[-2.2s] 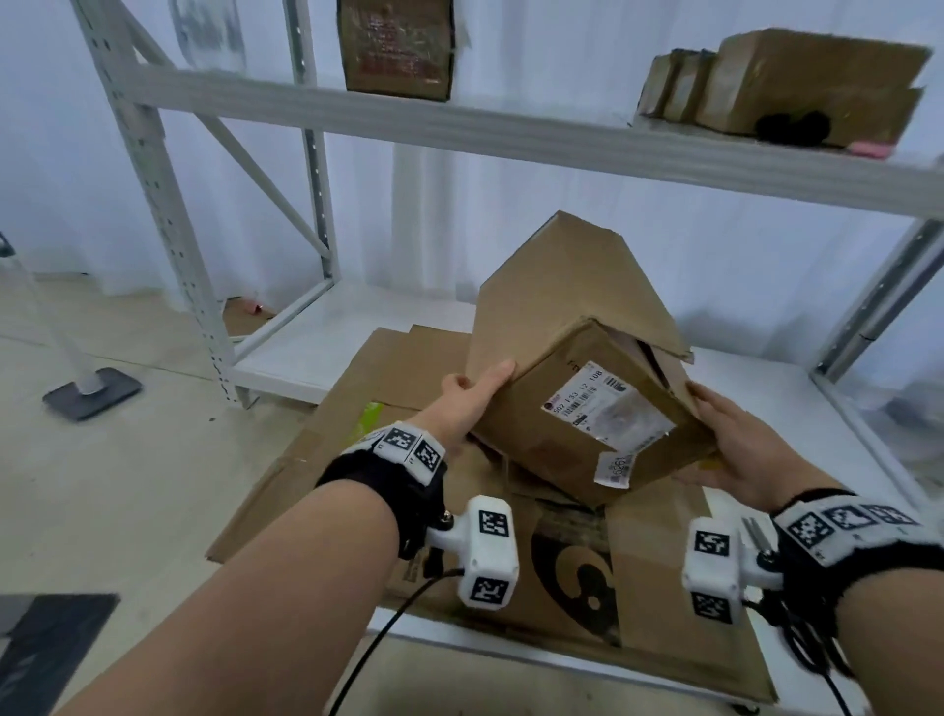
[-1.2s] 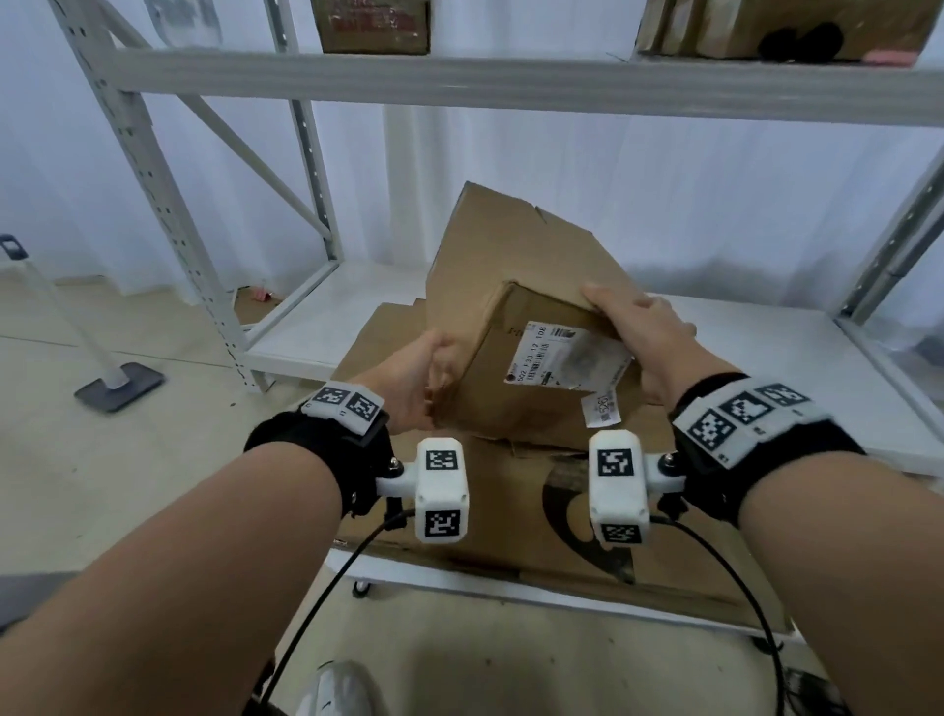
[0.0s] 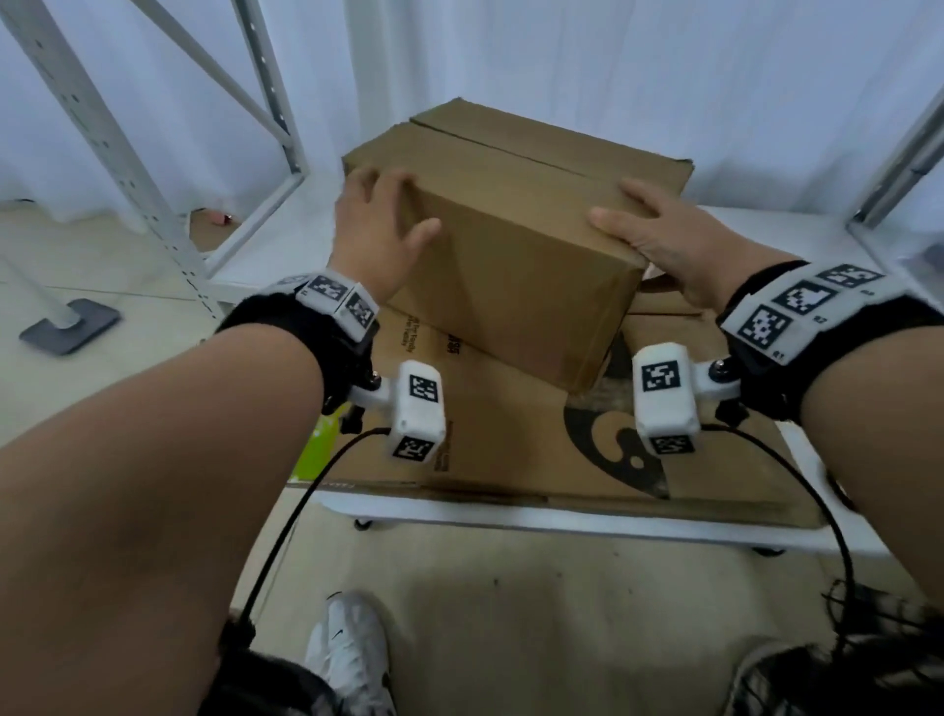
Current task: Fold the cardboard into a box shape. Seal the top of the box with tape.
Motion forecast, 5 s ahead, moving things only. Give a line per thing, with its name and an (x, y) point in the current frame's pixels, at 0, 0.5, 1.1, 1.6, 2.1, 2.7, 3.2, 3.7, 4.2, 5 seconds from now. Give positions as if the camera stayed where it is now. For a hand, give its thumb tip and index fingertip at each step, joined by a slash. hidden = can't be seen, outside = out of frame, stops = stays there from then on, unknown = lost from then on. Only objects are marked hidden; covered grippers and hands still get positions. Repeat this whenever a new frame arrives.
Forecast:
brown cardboard box: (509, 236) (508, 242) (524, 252) (528, 252) (534, 255) (559, 260) (571, 245) (564, 230) (558, 234) (600, 261)
yellow tape roll: hidden hidden hidden (816, 296) (816, 296) (816, 296) (816, 296) (823, 300) (818, 250) (682, 93)
left hand: (434, 218)/(409, 173) (377, 210)/(350, 230) (384, 203)/(356, 160) (400, 191)/(380, 163) (421, 187)/(391, 183) (450, 180)/(418, 178) (640, 202)/(607, 175) (678, 199)/(633, 192) (678, 196)/(629, 189) (577, 76)/(568, 67)
right hand: (582, 205)/(612, 181) (631, 198)/(623, 184) (655, 199)/(638, 192) (642, 201)/(685, 215) (687, 203)/(701, 217) (684, 196)/(689, 178) (745, 190)/(723, 197) (728, 305)/(752, 327) (772, 274)/(768, 244) (610, 97)/(644, 136)

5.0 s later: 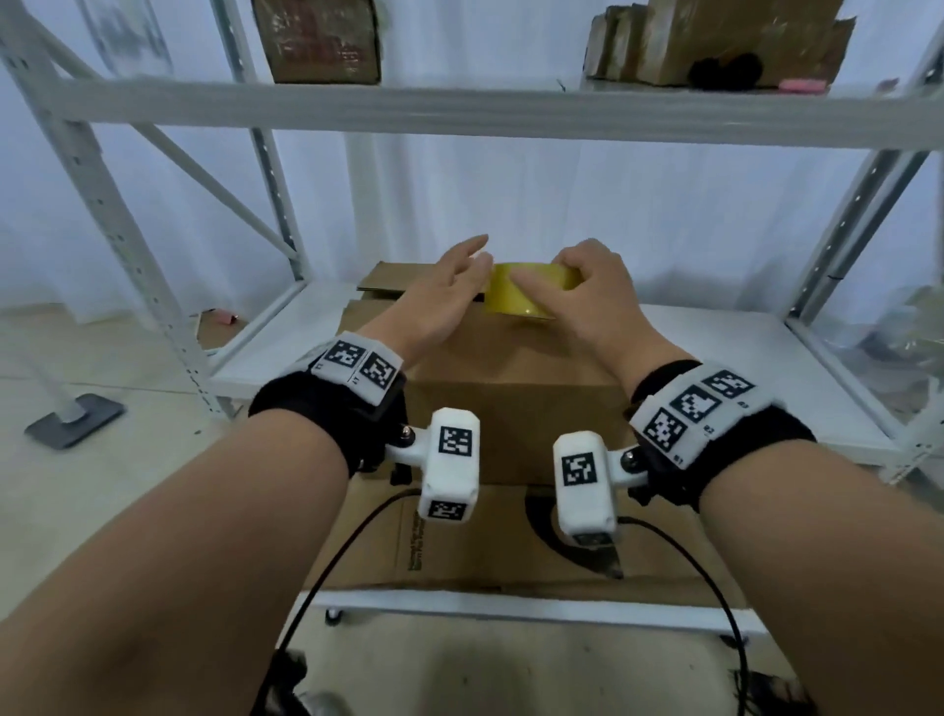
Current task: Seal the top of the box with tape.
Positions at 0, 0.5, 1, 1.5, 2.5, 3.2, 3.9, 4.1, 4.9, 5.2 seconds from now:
yellow tape roll: (528, 289) (515, 271) (530, 287) (522, 303) (508, 312) (527, 286) (541, 262) (543, 262) (532, 272) (543, 275)
left hand: (489, 252)/(490, 239) (493, 207)/(485, 225) (519, 234)/(524, 215) (501, 271)/(501, 242) (475, 279)/(498, 289) (464, 274)/(498, 274) (471, 245)/(482, 237) (498, 242)/(490, 265) (480, 265)/(481, 277) (487, 235)/(483, 258)
right hand: (513, 266)/(544, 288) (532, 251)/(538, 272) (531, 248)/(543, 278) (523, 278)/(519, 276) (509, 266)/(497, 276) (516, 235)/(551, 229) (524, 218)/(576, 205) (523, 227)/(578, 208) (510, 240)/(562, 222) (527, 232)/(576, 218)

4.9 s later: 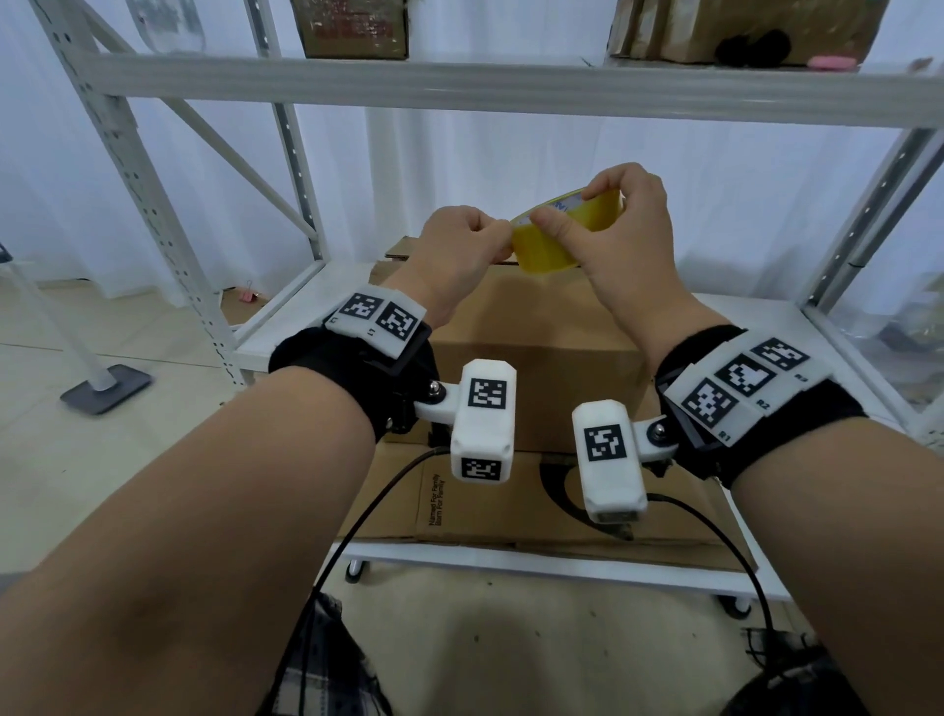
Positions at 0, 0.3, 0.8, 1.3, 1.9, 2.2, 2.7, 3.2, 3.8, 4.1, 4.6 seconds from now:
yellow tape roll: (563, 230) (573, 233) (571, 230) (579, 229) (567, 260) (563, 280) (558, 291) (558, 296) (527, 233) (520, 233) (511, 253)
left hand: (507, 233)/(508, 246) (515, 204)/(509, 227) (520, 236)/(511, 253) (520, 238)/(516, 251) (532, 268)/(540, 246) (530, 263)/(526, 262) (516, 260)/(527, 245) (509, 258)/(504, 257) (478, 225)/(480, 233) (492, 211)/(472, 226) (475, 251)/(469, 251)
right hand: (538, 208)/(588, 191) (554, 201)/(601, 189) (551, 200)/(597, 191) (581, 171)/(606, 185) (570, 185)/(597, 206) (560, 202)/(584, 238) (558, 210)/(576, 249) (560, 215)/(570, 251) (505, 263)/(522, 258) (505, 264)/(511, 244) (502, 286)/(504, 271)

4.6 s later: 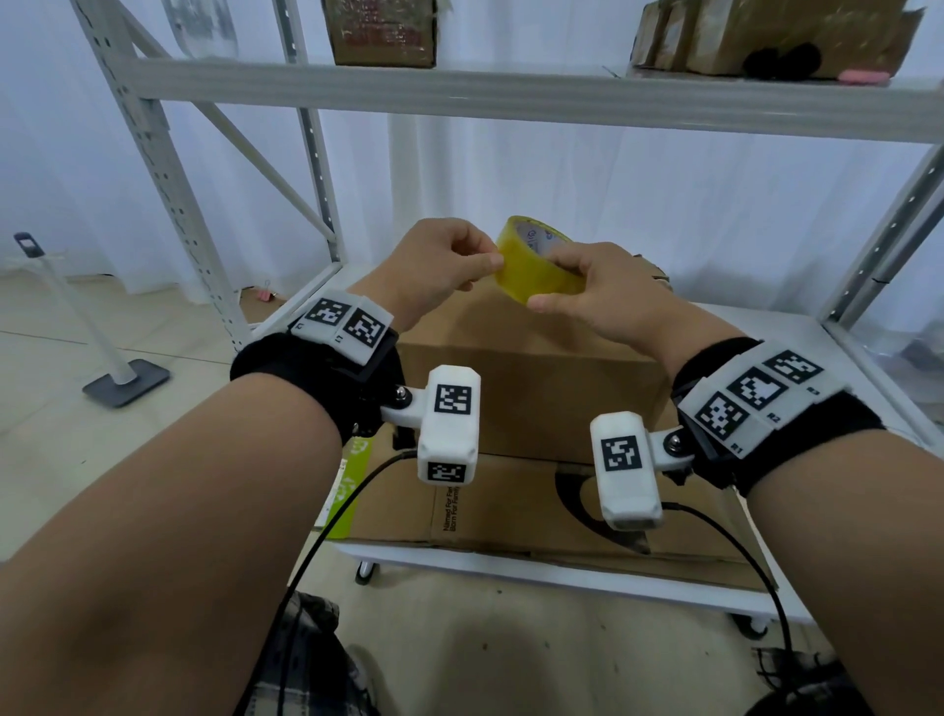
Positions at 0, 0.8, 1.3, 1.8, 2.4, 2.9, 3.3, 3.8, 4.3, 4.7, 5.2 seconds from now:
brown cardboard box: (534, 357) (534, 357) (534, 357) (534, 357) (534, 357) (534, 357) (534, 357) (548, 364) (567, 398) (575, 391) (575, 378)
yellow tape roll: (537, 261) (550, 241) (543, 264) (594, 286) (541, 269) (545, 271) (524, 278) (557, 271) (585, 291) (604, 291) (605, 293)
left hand: (500, 258)/(494, 259) (518, 249)/(513, 233) (507, 253)/(503, 266) (459, 214)/(458, 215) (513, 266)/(508, 266) (515, 248)/(509, 254) (491, 254)/(475, 245) (437, 282)/(399, 281) (470, 298)/(436, 280) (491, 296)/(470, 285) (490, 305)/(486, 288)
right hand: (526, 294)/(530, 280) (530, 269)/(544, 264) (535, 262)/(556, 289) (569, 270)/(604, 284) (522, 269)/(551, 273) (530, 259)/(530, 218) (511, 255)/(513, 257) (555, 262)/(547, 265) (578, 296)/(566, 287) (593, 301)/(577, 295) (592, 300)/(577, 294)

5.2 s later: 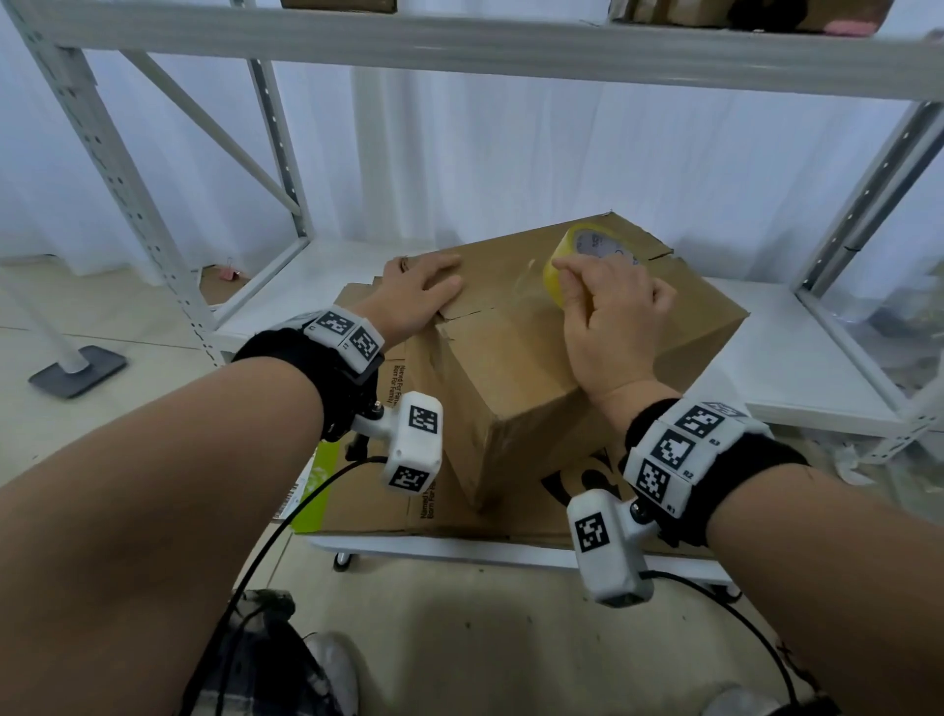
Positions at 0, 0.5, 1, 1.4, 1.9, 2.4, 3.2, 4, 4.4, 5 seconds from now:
brown cardboard box: (553, 354) (552, 355) (546, 358) (548, 358) (525, 354) (519, 359) stops
yellow tape roll: (584, 263) (577, 256) (558, 253) (540, 264) (517, 283) (514, 290) (496, 266) (488, 253) (486, 261) (478, 256)
left hand: (462, 278)/(459, 260) (475, 318)/(458, 290) (465, 300)/(458, 295) (476, 316)/(459, 297) (471, 315)/(455, 298) (426, 240)/(454, 304) (437, 306)/(416, 318) (400, 318)/(424, 323) (405, 329)/(430, 331) (396, 354)/(397, 367)
right hand: (570, 270)/(554, 264) (565, 258)/(548, 255) (553, 252)/(539, 248) (519, 215)/(534, 257) (438, 237)/(489, 267) (431, 246)/(483, 281) (460, 269)/(477, 219) (444, 279)/(525, 204) (442, 260)/(527, 237) (446, 297)/(513, 215)

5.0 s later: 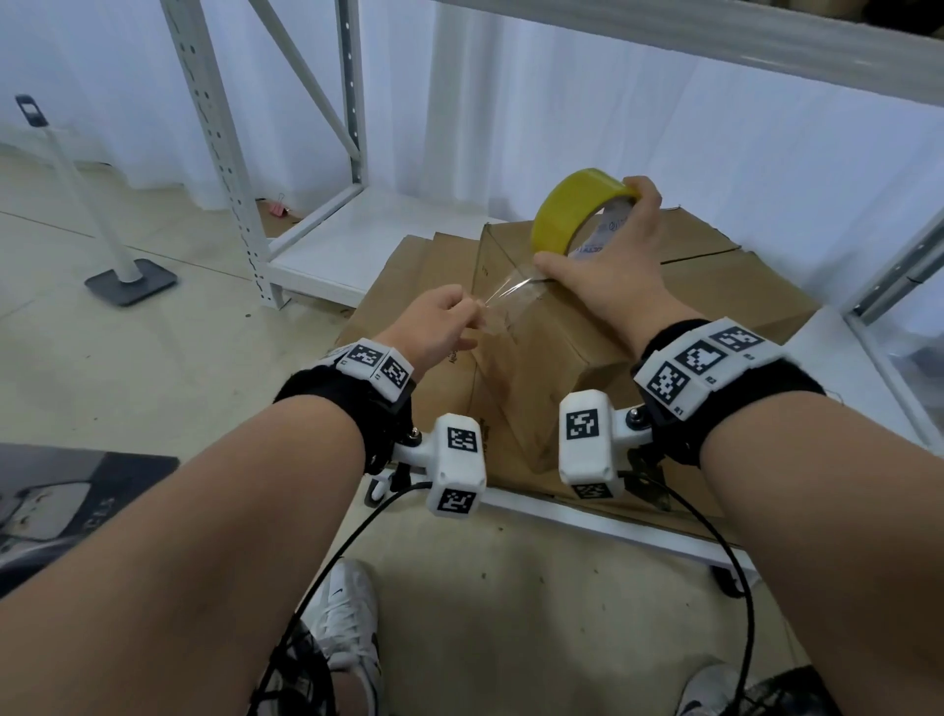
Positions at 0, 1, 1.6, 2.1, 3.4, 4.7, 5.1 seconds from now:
brown cardboard box: (602, 328) (602, 328) (602, 328) (613, 323) (631, 333) (603, 326) (607, 326)
yellow tape roll: (583, 220) (583, 223) (585, 224) (591, 223) (651, 237) (620, 233) (616, 239)
left hand: (478, 305)/(479, 317) (511, 315)/(497, 338) (514, 315)/(523, 332) (511, 226)/(497, 220) (546, 256)/(551, 240) (569, 294)/(537, 283) (577, 298)/(537, 282)
right hand: (545, 255)/(623, 183) (546, 269)/(623, 188) (541, 269)/(624, 191) (544, 252)/(648, 189) (592, 278)/(684, 214) (576, 283)/(653, 190) (576, 257)/(643, 202)

